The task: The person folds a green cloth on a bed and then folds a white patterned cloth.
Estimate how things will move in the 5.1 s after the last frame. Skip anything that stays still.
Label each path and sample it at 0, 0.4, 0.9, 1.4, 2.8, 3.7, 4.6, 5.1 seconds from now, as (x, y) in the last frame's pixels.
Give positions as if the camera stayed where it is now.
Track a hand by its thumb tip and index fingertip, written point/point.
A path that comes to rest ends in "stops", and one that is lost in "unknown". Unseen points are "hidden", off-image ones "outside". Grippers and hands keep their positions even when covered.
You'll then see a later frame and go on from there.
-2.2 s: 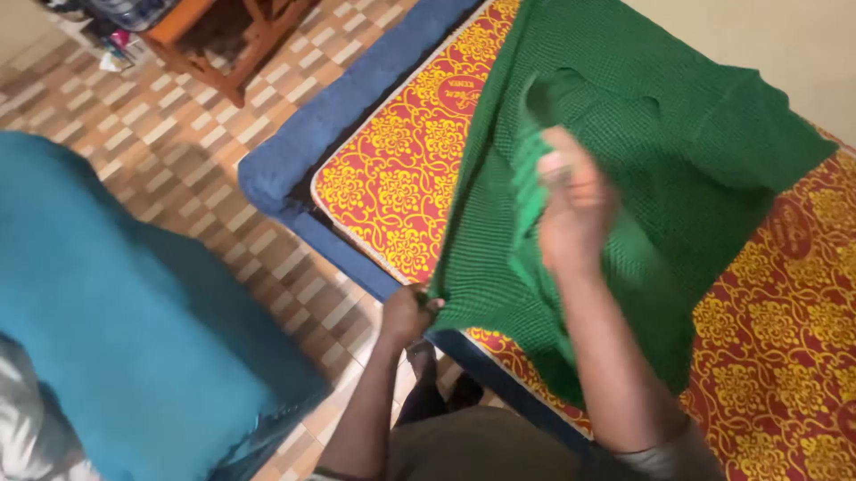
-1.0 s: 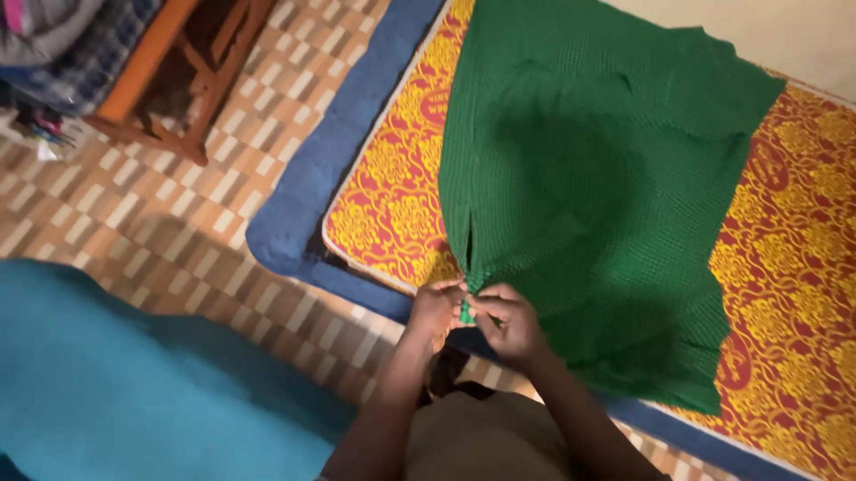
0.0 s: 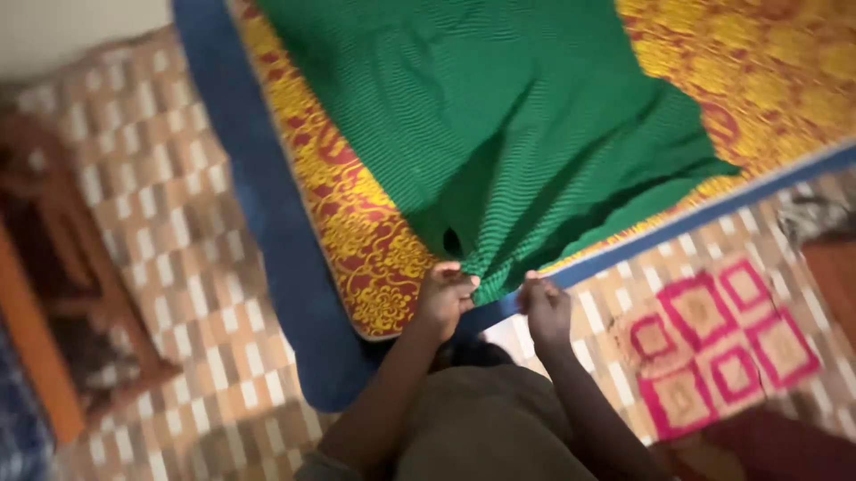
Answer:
green checked cloth: (488, 100) (471, 90) (435, 123) (427, 179) (382, 100) (409, 122) (432, 119) (440, 159)
left hand: (473, 282)/(459, 266) (475, 295)/(472, 278) (443, 339)/(440, 319) (409, 441)/(408, 412) (390, 198)/(406, 203) (378, 264)/(397, 284) (348, 166)/(369, 166) (358, 156)/(386, 162)
right hand: (531, 272)/(522, 297) (486, 286)/(472, 288) (448, 351)/(450, 351) (412, 454)/(414, 450) (369, 401)/(360, 404) (421, 462)/(410, 467) (446, 448)/(433, 437) outside/(602, 470)

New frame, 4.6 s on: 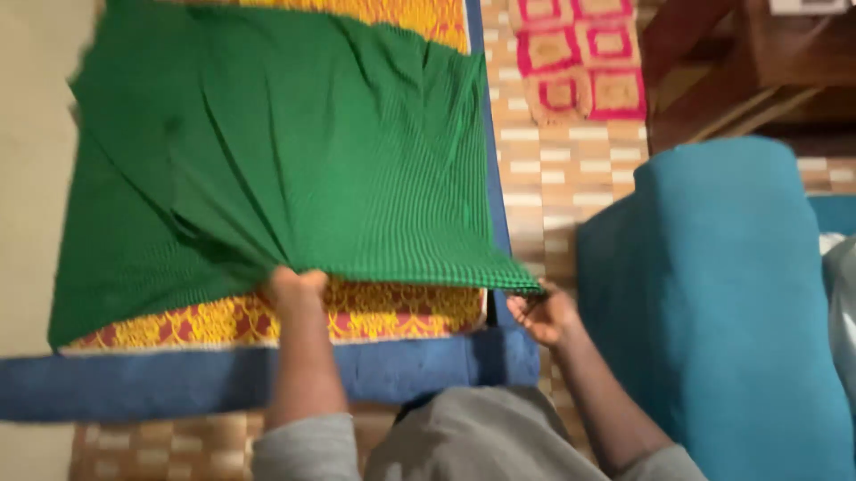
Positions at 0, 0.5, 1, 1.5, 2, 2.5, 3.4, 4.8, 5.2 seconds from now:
green checked cloth: (274, 154) (306, 156) (294, 190) (317, 171) (360, 186) (357, 206) (316, 215) (287, 218) (309, 221)
left hand: (280, 250)/(290, 234) (274, 231)/(292, 213) (331, 305)/(338, 311) (286, 225)/(295, 208) (372, 323)/(370, 318) (383, 360)/(378, 361) (391, 323)/(394, 322) (145, 357)/(154, 355) (103, 355)/(106, 354)
right hand: (544, 277)/(531, 283) (617, 167)/(596, 148) (599, 285)/(589, 283) (667, 151)/(643, 128) (637, 314)/(630, 313) (606, 342)/(626, 345) (416, 379)/(419, 374) (278, 322)/(287, 320) (279, 272)/(289, 274)

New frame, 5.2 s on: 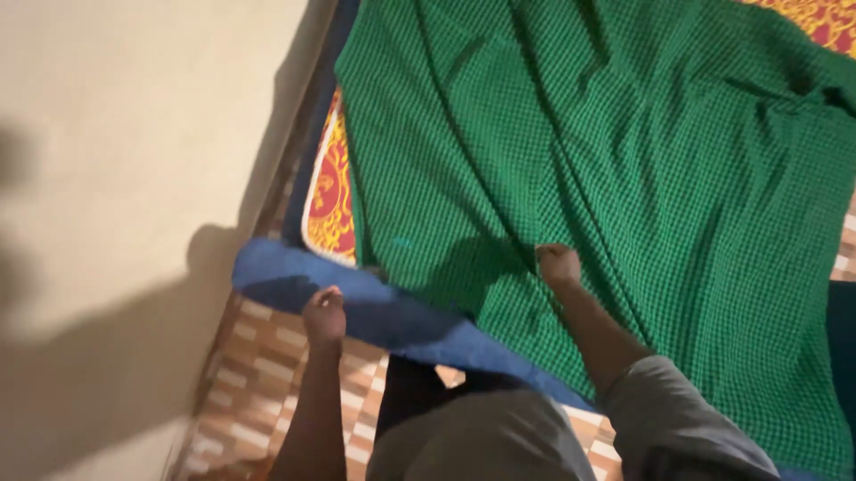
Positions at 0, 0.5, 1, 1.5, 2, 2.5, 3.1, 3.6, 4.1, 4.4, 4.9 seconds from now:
green checked cloth: (595, 194) (542, 161) (529, 157) (575, 165) (569, 140) (567, 135) (537, 180) (518, 195) (530, 184) (533, 188) (538, 170)
left hand: (337, 288)/(335, 285) (344, 279)/(332, 277) (310, 256)/(309, 253) (263, 242)/(258, 240) (400, 213)/(389, 206) (379, 209)/(376, 206) (313, 250)/(319, 236) (291, 266)/(295, 256) (302, 270)/(309, 257) (302, 271)/(314, 257) (275, 220)/(276, 228)
right hand: (535, 243)/(539, 246) (510, 224)/(526, 223) (443, 271)/(453, 266) (436, 257)/(433, 258) (402, 241)/(406, 243) (488, 172)/(483, 172) (325, 278)/(317, 256) (325, 276)/(311, 261) (323, 288)/(316, 272) (324, 290)/(318, 277) (403, 277)/(399, 283)

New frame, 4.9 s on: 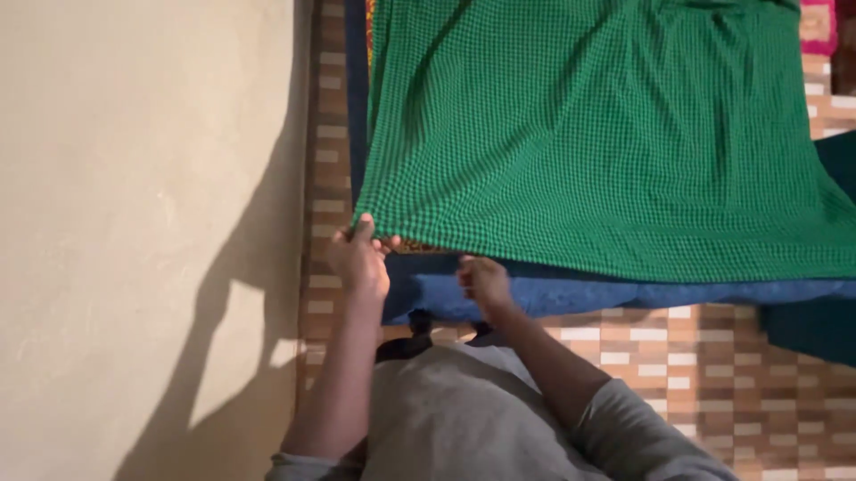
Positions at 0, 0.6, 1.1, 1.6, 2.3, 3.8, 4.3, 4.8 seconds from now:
green checked cloth: (588, 127) (595, 131) (591, 130) (585, 155) (614, 134) (506, 121) stops
left hand: (367, 217)/(366, 226) (371, 206)/(366, 214) (363, 198)/(356, 205) (339, 267)/(338, 269) (364, 261)/(361, 260) (292, 116)/(297, 119) (269, 52)/(275, 57) (275, 63)/(282, 69)
right hand: (468, 258)/(466, 263) (524, 245)/(511, 244) (552, 245)/(547, 246) (517, 283)/(509, 282) (564, 278)/(562, 278) (403, 169)/(398, 168) (358, 125)/(355, 126) (375, 80)/(372, 81)

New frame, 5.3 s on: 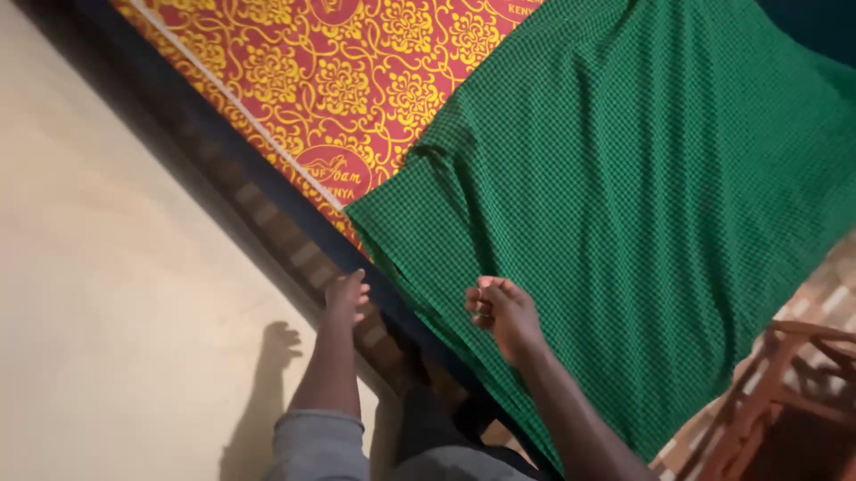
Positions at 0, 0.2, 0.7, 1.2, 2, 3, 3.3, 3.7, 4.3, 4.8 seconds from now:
green checked cloth: (609, 200) (609, 200) (609, 219) (597, 218) (601, 97) stops
left hand: (361, 273)/(360, 279) (382, 227)/(379, 240) (371, 205)/(368, 223) (346, 228)/(357, 228) (306, 252)/(299, 248) (580, 409)/(576, 394) (591, 379)/(584, 364) (678, 352)/(668, 340) outside outside
right hand: (486, 283)/(482, 282) (471, 269)/(467, 271) (461, 267)/(457, 269) (454, 271)/(451, 274) (486, 321)/(480, 326) (649, 443)/(635, 437) (699, 461)/(684, 455) (824, 436)/(808, 430) outside outside

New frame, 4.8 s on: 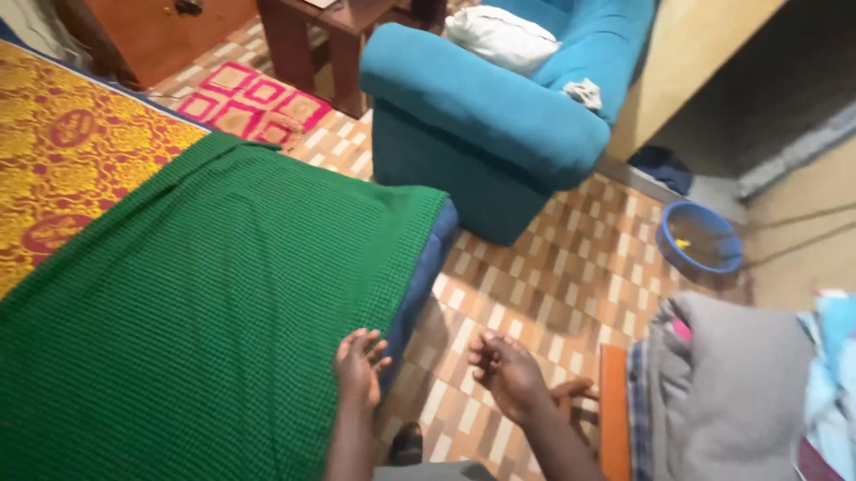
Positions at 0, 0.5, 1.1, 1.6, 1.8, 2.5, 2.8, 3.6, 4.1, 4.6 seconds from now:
green checked cloth: (207, 321) (207, 321) (207, 321) (207, 321) (207, 321) (207, 321) (207, 321) (207, 321) (250, 325) (263, 309)
left hand: (363, 335)/(363, 332) (398, 245)/(397, 246) (382, 194)/(381, 195) (347, 196)/(344, 204) (371, 217)/(367, 228) (371, 232)/(370, 241) (342, 250)/(341, 257) (291, 177)/(294, 186) (308, 207)/(290, 236) (288, 201)/(281, 245)
right hand: (491, 335)/(486, 340) (506, 217)/(499, 220) (455, 117)/(451, 123) (391, 115)/(391, 120) (365, 130)/(367, 134) (329, 161)/(332, 165) (301, 195)/(305, 201) (269, 127)/(269, 130) (266, 155)/(266, 156) (241, 148)/(243, 148)

